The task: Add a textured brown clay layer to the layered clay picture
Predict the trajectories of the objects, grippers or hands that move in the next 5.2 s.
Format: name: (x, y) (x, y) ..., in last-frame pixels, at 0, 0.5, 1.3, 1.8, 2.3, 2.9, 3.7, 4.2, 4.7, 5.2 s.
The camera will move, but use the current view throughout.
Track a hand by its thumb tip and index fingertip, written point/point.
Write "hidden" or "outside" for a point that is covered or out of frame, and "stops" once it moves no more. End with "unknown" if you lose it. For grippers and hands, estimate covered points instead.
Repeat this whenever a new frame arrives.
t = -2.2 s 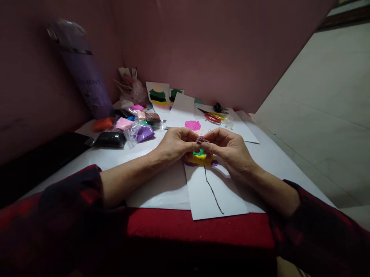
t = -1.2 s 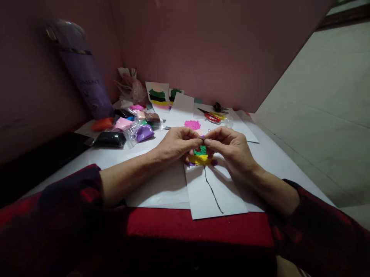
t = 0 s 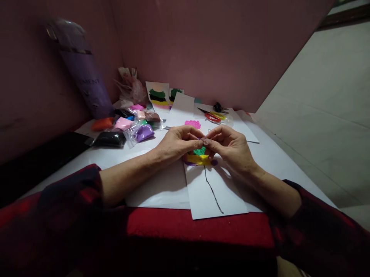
small piece of brown clay: (204, 141) (203, 139) (203, 133) (202, 139) (201, 142) (201, 139) (202, 142) (203, 136) (201, 142) (202, 135)
left hand: (208, 143)/(205, 140) (203, 142)/(201, 138) (194, 132)/(194, 133) (206, 141)/(202, 139) (201, 143)/(202, 141) (203, 140)/(203, 137) (202, 141)/(201, 140) (204, 138)/(202, 136) (202, 145)/(204, 140) (197, 136)/(197, 135)
right hand: (200, 139)/(208, 140) (201, 138)/(207, 140) (211, 129)/(215, 132) (200, 143)/(204, 136) (202, 142)/(207, 141) (201, 140)/(204, 136) (202, 142)/(206, 141) (202, 140)/(205, 134) (201, 140)/(203, 140) (208, 132)/(212, 135)

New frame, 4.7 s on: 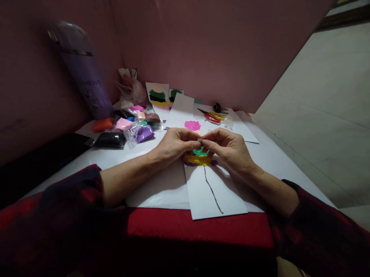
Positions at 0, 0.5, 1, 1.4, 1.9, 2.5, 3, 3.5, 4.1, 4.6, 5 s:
small piece of brown clay: (201, 142) (201, 135) (201, 139) (200, 141) (202, 136) (202, 139) (201, 139) (203, 143) (203, 135) (203, 138) (201, 135)
left hand: (202, 145)/(203, 140) (196, 136)/(196, 136) (203, 143)/(201, 138) (203, 144)/(202, 142) (197, 136)/(196, 137) (207, 143)/(198, 141) (204, 142)/(202, 138) (203, 142)/(201, 143) (201, 135)/(200, 135) (203, 140)/(201, 138) (197, 133)/(195, 136)
right hand: (200, 141)/(203, 140) (208, 133)/(211, 136) (200, 142)/(203, 138) (201, 141)/(204, 140) (208, 136)/(212, 137) (200, 144)/(203, 137) (200, 142)/(204, 136) (199, 143)/(205, 141) (206, 135)/(210, 135) (205, 139)/(207, 138) (205, 136)/(209, 136)

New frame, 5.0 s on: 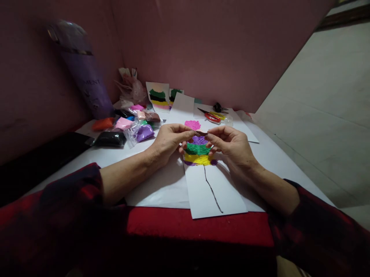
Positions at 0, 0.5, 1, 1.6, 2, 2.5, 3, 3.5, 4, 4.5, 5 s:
left hand: (197, 132)/(195, 135) (204, 141)/(203, 138) (202, 140)/(201, 139) (204, 138)/(202, 134) (205, 142)/(201, 137) (204, 143)/(204, 141) (196, 133)/(195, 135) (203, 137)/(201, 137) (191, 134)/(190, 135) (198, 140)/(200, 137) (204, 141)/(204, 139)
right hand: (205, 135)/(209, 135) (200, 143)/(203, 136) (201, 141)/(205, 139) (202, 137)/(204, 135) (199, 145)/(204, 136) (201, 140)/(204, 139) (208, 136)/(212, 136) (202, 138)/(205, 137) (199, 144)/(201, 140) (205, 137)/(210, 136) (201, 139)/(201, 138)

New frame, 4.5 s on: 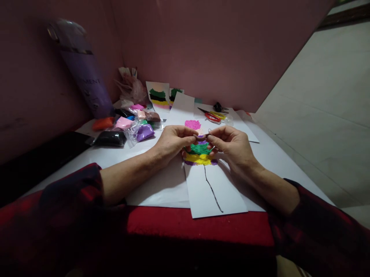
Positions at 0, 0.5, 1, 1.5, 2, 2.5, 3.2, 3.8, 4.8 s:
left hand: (198, 140)/(200, 137) (204, 140)/(204, 139) (201, 141)/(201, 140) (201, 138)/(201, 137) (204, 141)/(203, 134) (204, 143)/(205, 142) (196, 131)/(194, 136) (201, 138)/(198, 136) (202, 138)/(200, 138)
right hand: (206, 136)/(211, 136) (201, 139)/(201, 138) (200, 141)/(203, 139) (208, 133)/(211, 135) (205, 136)/(206, 136) (201, 139)/(206, 140) (210, 134)/(214, 135) (205, 135)/(207, 137) (200, 139)/(202, 138)

